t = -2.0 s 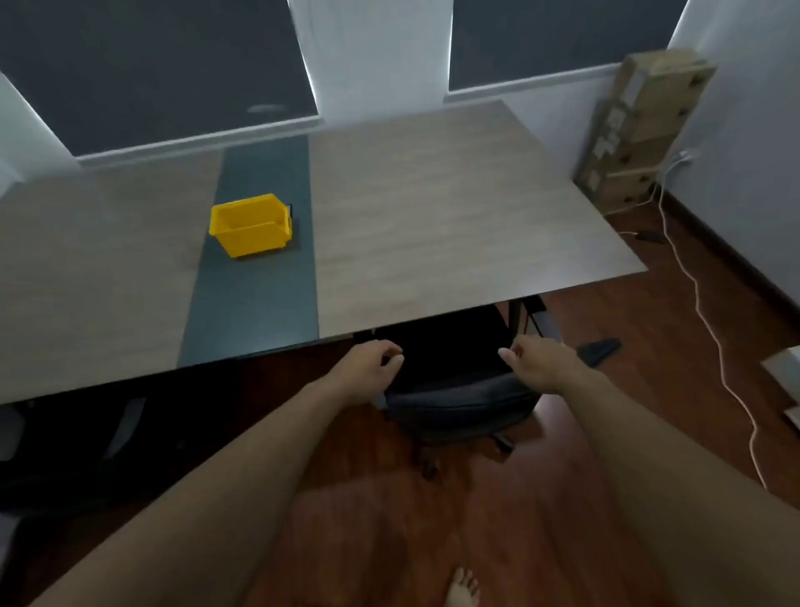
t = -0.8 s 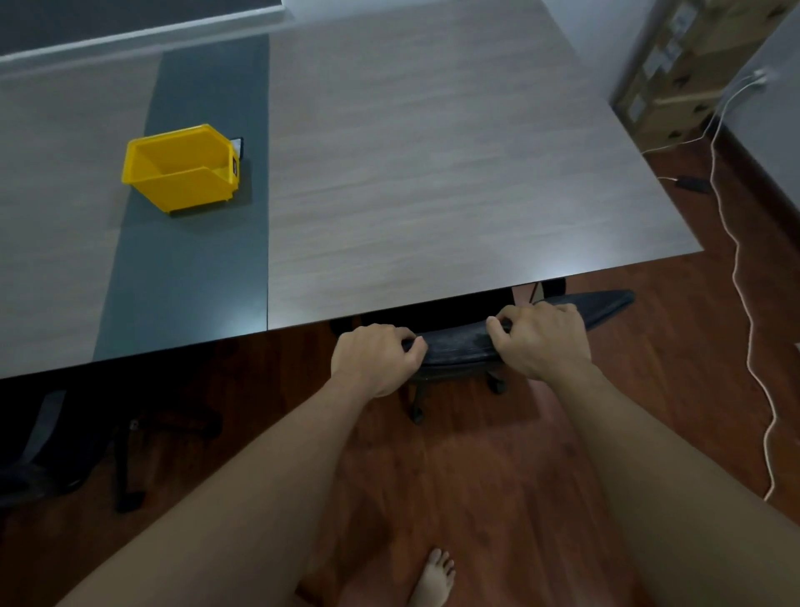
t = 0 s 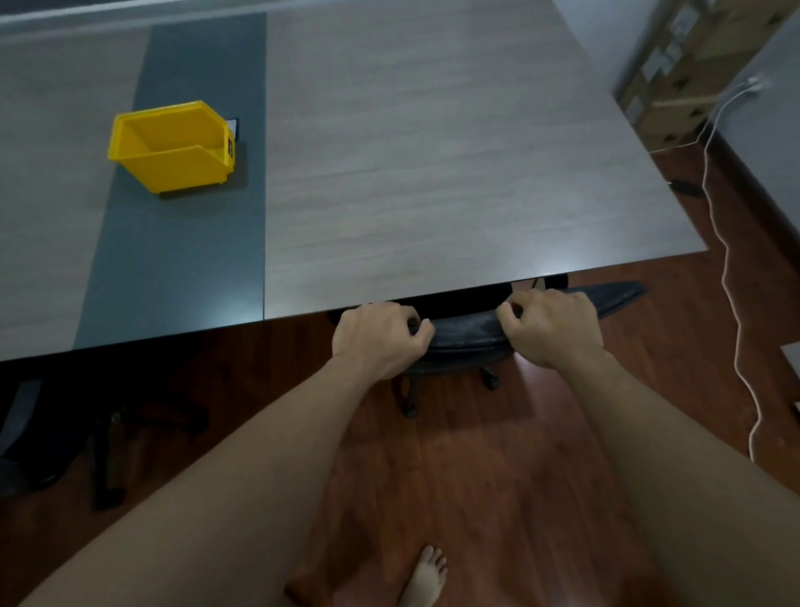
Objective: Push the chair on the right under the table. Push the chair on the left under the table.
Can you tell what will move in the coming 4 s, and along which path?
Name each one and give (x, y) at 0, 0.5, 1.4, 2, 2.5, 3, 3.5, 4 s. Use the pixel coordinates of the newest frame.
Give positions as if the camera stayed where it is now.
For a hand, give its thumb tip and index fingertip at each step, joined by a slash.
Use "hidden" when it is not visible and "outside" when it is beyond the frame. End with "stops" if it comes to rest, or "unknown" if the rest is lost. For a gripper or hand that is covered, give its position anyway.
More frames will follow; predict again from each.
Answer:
black wheeled office chair: (31, 438) (31, 438) (31, 438) (31, 438) (31, 438) outside outside outside
left hand: (427, 319)/(412, 326) (273, 308)/(266, 273) outside outside outside outside outside outside
right hand: (508, 304)/(515, 322) (395, 283)/(427, 258) outside outside outside outside outside outside

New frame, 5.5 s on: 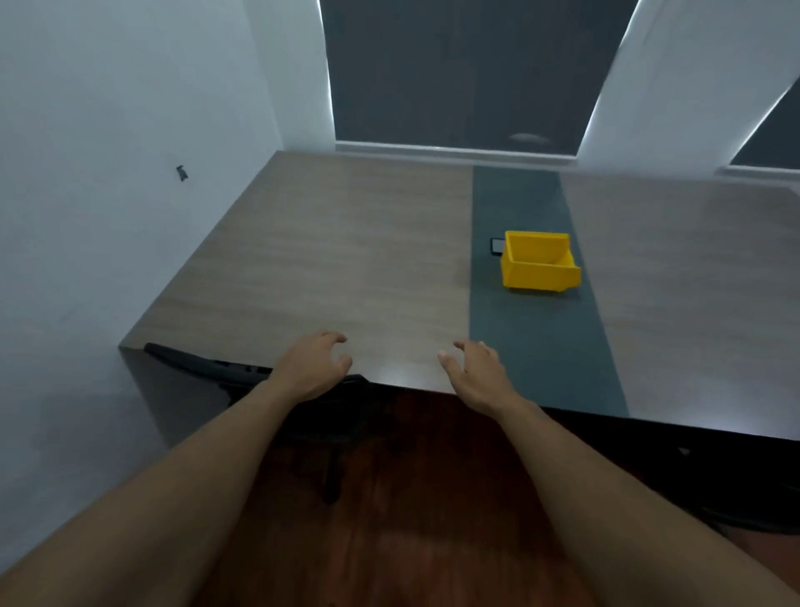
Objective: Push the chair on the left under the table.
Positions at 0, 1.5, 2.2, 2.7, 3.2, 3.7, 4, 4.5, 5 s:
left hand: (349, 357)/(343, 341) (511, 371)/(490, 348) (503, 374)/(489, 344) (500, 375)/(488, 343) (499, 375)/(489, 342) (500, 376)/(489, 343) (500, 375)/(490, 342) (497, 369)/(488, 337) (499, 367)/(490, 336)
right hand: (443, 351)/(457, 343) (562, 374)/(568, 355) (559, 375)/(571, 353) (559, 377)/(573, 352) (558, 376)/(571, 351) (559, 378)/(571, 352) (559, 377)/(570, 351) (557, 371)/(567, 346) (558, 369)/(568, 344)

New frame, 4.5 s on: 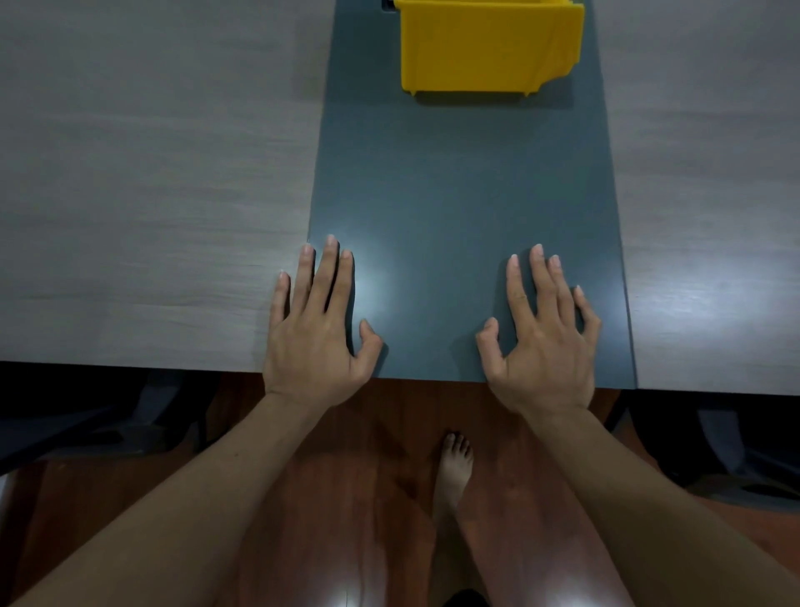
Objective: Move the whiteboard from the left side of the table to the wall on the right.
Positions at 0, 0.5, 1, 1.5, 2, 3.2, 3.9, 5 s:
left hand: (363, 323)/(339, 250) (366, 320)/(342, 247) (374, 308)/(346, 238) (385, 293)/(348, 233) (208, 378)/(164, 267) unknown
right hand: (497, 320)/(526, 258) (500, 316)/(529, 254) (500, 308)/(538, 245) (495, 301)/(533, 237) (497, 338)/(543, 281) unknown

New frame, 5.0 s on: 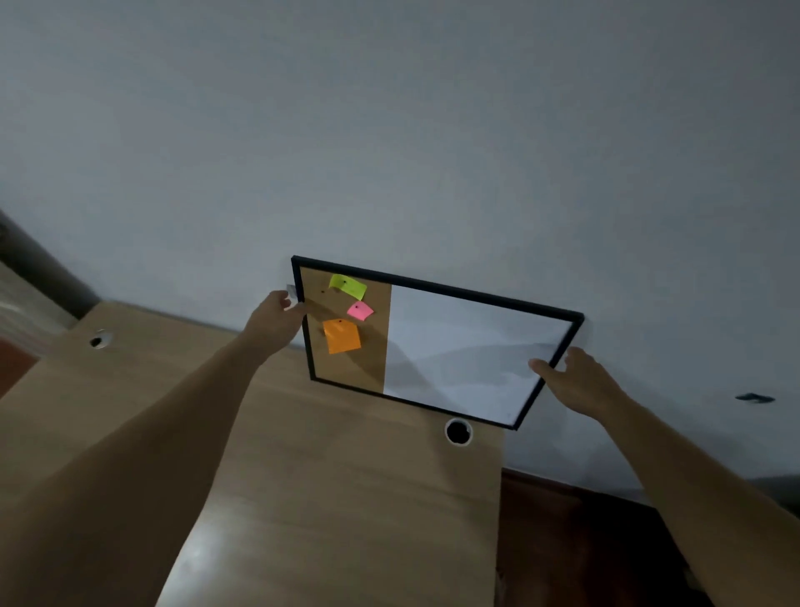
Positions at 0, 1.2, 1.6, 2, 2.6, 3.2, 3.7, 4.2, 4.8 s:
whiteboard with cork panel and sticky notes: (425, 347) (536, 409) (771, 489) outside outside outside outside outside outside
left hand: (308, 304)/(289, 299) (391, 362)/(401, 339) (573, 419)/(589, 391) outside/(794, 465) outside outside outside outside outside
right hand: (533, 358)/(563, 353) (715, 459)/(729, 445) outside outside outside outside outside outside outside

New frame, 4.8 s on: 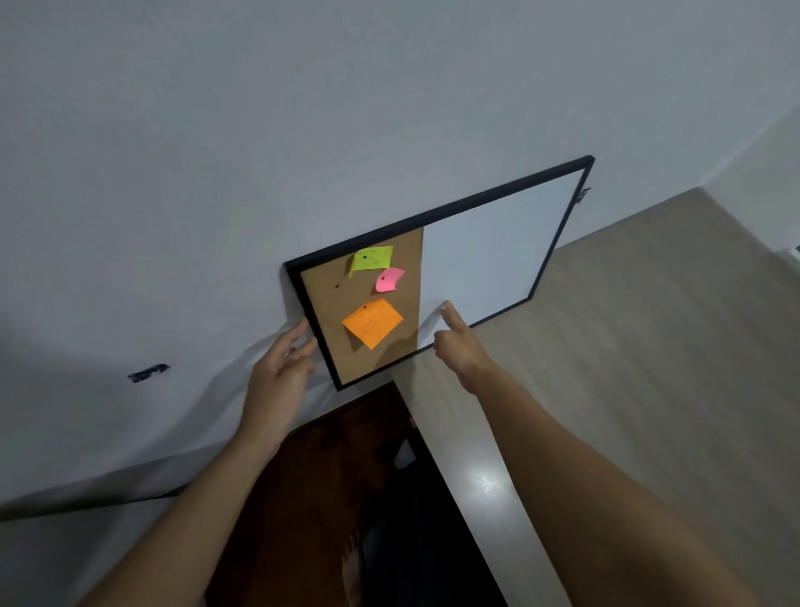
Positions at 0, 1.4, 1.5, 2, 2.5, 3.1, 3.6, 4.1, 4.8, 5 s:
whiteboard with cork panel and sticky notes: (440, 275) (505, 246) (502, 246) (492, 247) (488, 256) (488, 256) (488, 256) (488, 256) hidden hidden
left hand: (307, 363)/(309, 320) (365, 321)/(369, 277) (367, 321)/(366, 283) (387, 306)/(380, 299) (373, 335)/(366, 325) (484, 463)/(486, 450) outside outside outside outside
right hand: (443, 343)/(445, 303) (452, 309)/(478, 291) (452, 310)/(478, 294) (510, 228)/(519, 233) (500, 267)/(511, 267) (643, 481)/(642, 464) outside outside outside outside

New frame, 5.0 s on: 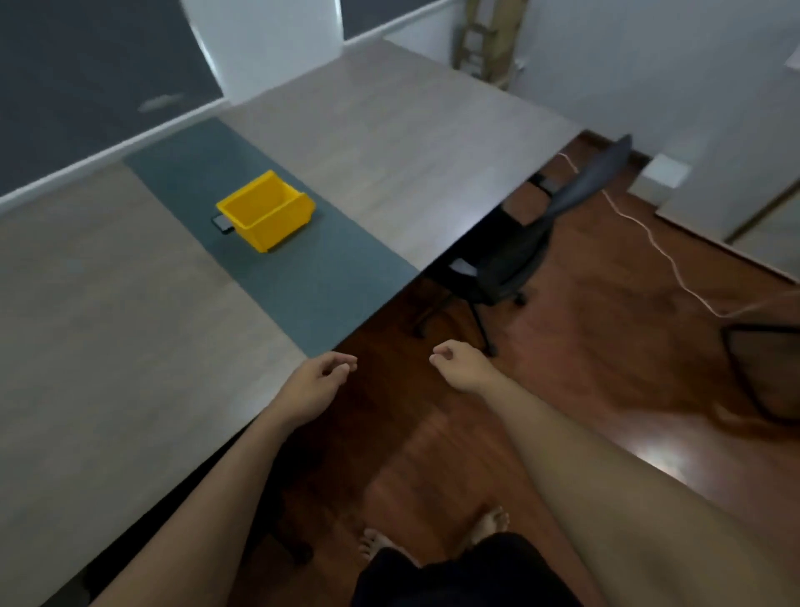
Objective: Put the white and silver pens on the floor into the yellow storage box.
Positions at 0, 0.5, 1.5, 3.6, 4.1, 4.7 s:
left hand: (346, 362)/(357, 361) (580, 386)/(586, 390) outside unknown
right hand: (431, 355)/(434, 352) (664, 434)/(658, 434) outside unknown

